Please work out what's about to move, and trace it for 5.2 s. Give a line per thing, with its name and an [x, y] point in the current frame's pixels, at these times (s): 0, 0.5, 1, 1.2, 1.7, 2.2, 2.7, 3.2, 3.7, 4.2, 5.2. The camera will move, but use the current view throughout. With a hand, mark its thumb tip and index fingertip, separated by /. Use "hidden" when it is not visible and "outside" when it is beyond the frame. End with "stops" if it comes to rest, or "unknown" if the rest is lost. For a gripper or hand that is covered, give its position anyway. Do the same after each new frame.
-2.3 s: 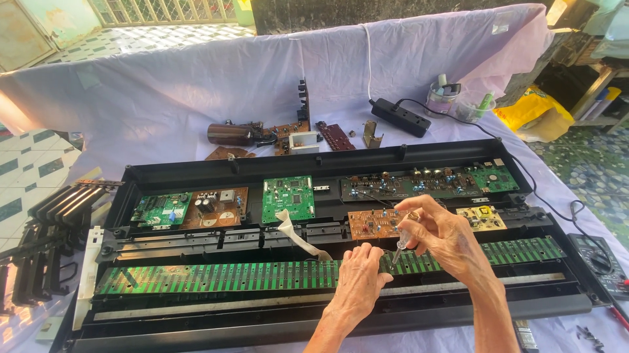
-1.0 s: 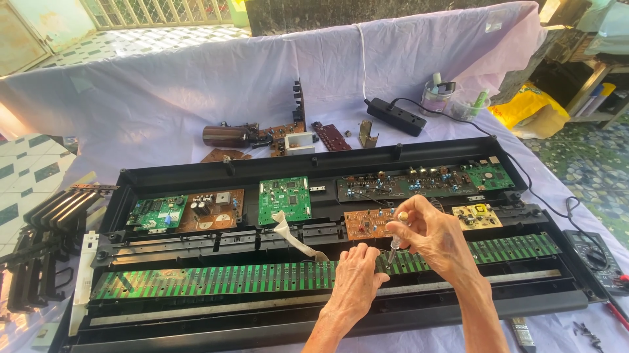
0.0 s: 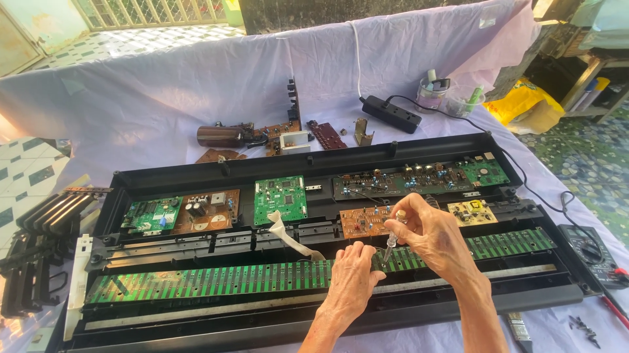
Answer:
clear-handled screwdriver: [392, 239] [397, 238] [394, 236] [395, 237] [398, 235] [393, 239] [411, 224] [418, 223] [423, 220] [417, 219] [536, 241]
right hand: [388, 224]/[394, 218] [384, 225]/[395, 220] [379, 223]/[390, 216] [387, 221]/[383, 216] [397, 218]/[384, 213] [387, 224]/[384, 221] [409, 212]/[412, 208] [412, 206]/[410, 201] [418, 206]/[415, 199] [412, 205]/[406, 199] [548, 224]/[549, 216]

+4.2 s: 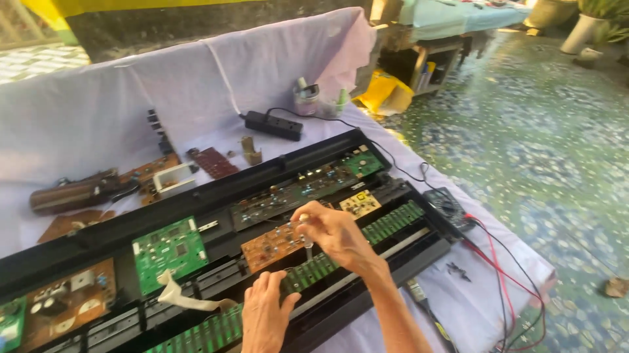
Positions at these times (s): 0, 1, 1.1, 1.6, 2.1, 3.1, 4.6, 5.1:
clear-handled screwdriver: [307, 240] [403, 228] [399, 229] [383, 231] [381, 230] [381, 229] [406, 224] [415, 227]
right hand: [298, 228]/[292, 224] [407, 211]/[406, 204] [403, 217]/[402, 209] [385, 222]/[385, 211] [383, 222]/[384, 211] [380, 218]/[385, 207] [397, 222]/[411, 208] [413, 221]/[418, 209]

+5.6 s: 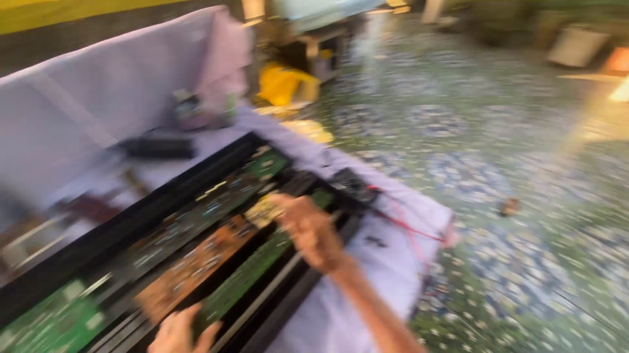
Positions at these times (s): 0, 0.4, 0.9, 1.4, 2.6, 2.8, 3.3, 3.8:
clear-handled screwdriver: [282, 220] [265, 219] [260, 223] [302, 198] [367, 232] [363, 229] [366, 231] [348, 204]
right hand: [286, 221]/[277, 209] [258, 206]/[258, 198] [253, 211]/[263, 205] [301, 186]/[311, 182] [365, 232]/[368, 231] [363, 232]/[368, 235] [363, 234]/[367, 234] [336, 200]/[334, 201]

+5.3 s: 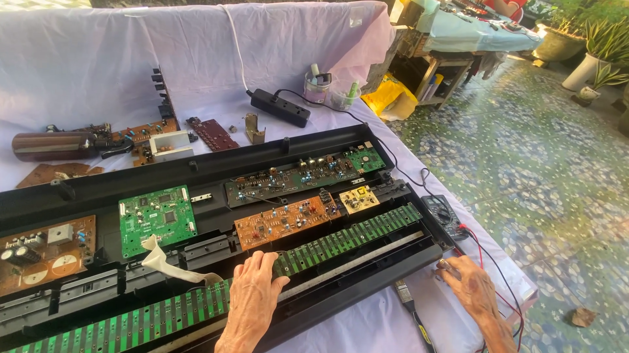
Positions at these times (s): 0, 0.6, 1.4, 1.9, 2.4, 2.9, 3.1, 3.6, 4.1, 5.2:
clear-handled screwdriver: [445, 269] [451, 270] [444, 276] [429, 219] [420, 211] [433, 209] [433, 206] [426, 208] [423, 207] [463, 283]
right hand: [441, 272]/[443, 266] [450, 276]/[452, 274] [437, 280]/[440, 278] [428, 218]/[428, 204] [422, 206]/[426, 198] [437, 200]/[444, 195] [436, 200]/[443, 193] [428, 202]/[434, 194] [423, 202]/[428, 194] [458, 288]/[463, 277]

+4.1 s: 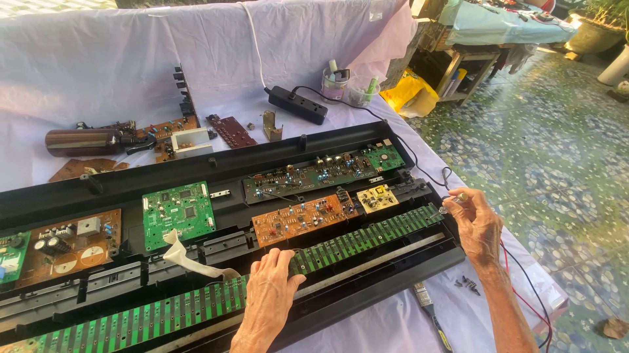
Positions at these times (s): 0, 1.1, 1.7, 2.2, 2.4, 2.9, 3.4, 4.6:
clear-handled screwdriver: [446, 207] [487, 287] [482, 290] [476, 288] [480, 285] [533, 297] [479, 281] [482, 287]
right hand: [446, 202]/[452, 194] [481, 293]/[486, 281] [479, 293]/[484, 291] [464, 294]/[471, 286] [468, 291]/[473, 286] [509, 286]/[512, 282] [471, 288]/[474, 281] [476, 292]/[474, 274]

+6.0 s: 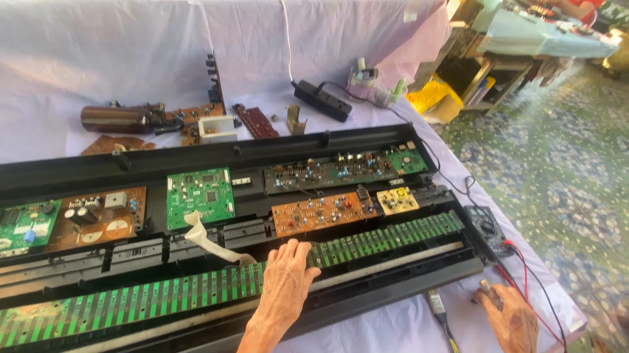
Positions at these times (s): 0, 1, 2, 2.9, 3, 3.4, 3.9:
clear-handled screwdriver: [488, 292] [493, 302] [496, 298] [486, 297] [484, 295] [506, 267] [484, 228]
right hand: [480, 298]/[486, 296] [484, 305]/[487, 303] [492, 306]/[495, 292] [478, 300]/[483, 290] [476, 298]/[480, 289] [505, 277]/[496, 275] [488, 221]/[500, 212]

